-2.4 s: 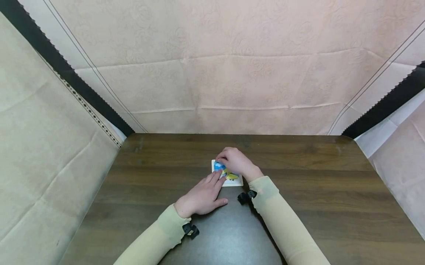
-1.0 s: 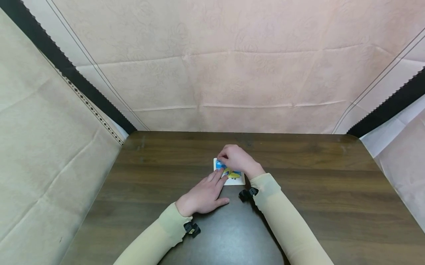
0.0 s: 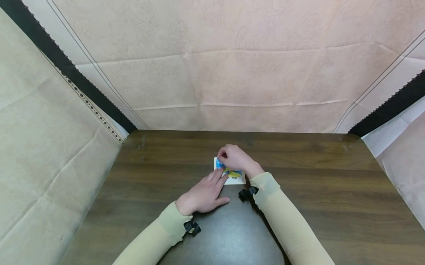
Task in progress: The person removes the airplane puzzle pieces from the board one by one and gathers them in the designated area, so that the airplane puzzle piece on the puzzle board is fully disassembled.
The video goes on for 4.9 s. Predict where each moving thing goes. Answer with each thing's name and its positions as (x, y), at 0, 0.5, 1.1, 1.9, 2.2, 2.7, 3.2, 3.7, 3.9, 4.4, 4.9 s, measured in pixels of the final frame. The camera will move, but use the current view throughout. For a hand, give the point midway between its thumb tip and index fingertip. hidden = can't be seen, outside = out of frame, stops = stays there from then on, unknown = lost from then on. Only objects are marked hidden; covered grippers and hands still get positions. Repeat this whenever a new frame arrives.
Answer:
right hand: (217, 159) (217, 160) (217, 159) (218, 159) (218, 159) (218, 159) (218, 156) (220, 155) (221, 154) stops

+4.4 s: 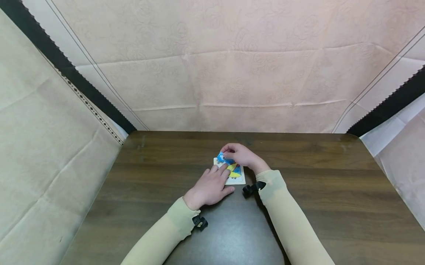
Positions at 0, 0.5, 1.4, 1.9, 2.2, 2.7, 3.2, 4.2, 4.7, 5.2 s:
blue puzzle piece with white cloud: (221, 157) (222, 155) (257, 155) stops
right hand: (221, 154) (222, 152) (258, 153) (258, 154) stops

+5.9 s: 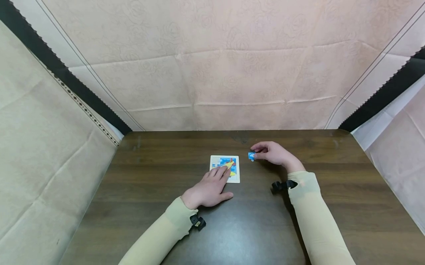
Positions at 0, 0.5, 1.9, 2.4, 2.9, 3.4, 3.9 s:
right hand: (252, 152) (235, 153) (223, 158) stops

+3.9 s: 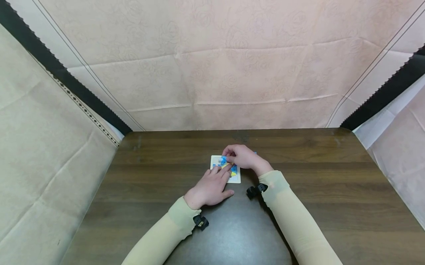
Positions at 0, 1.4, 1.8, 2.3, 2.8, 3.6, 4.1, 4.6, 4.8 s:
blue puzzle piece with two side tabs: (224, 159) (226, 155) (227, 156) (227, 157) (231, 153) (265, 154) stops
right hand: (223, 158) (225, 153) (226, 154) (225, 158) (230, 152) (264, 151) (266, 156) stops

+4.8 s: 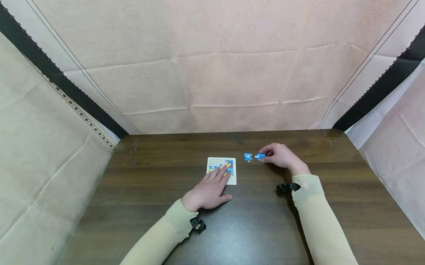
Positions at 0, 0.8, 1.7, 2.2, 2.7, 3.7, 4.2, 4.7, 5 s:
right hand: (259, 157) (259, 157) (259, 157) (259, 154) (232, 158) (229, 162) stops

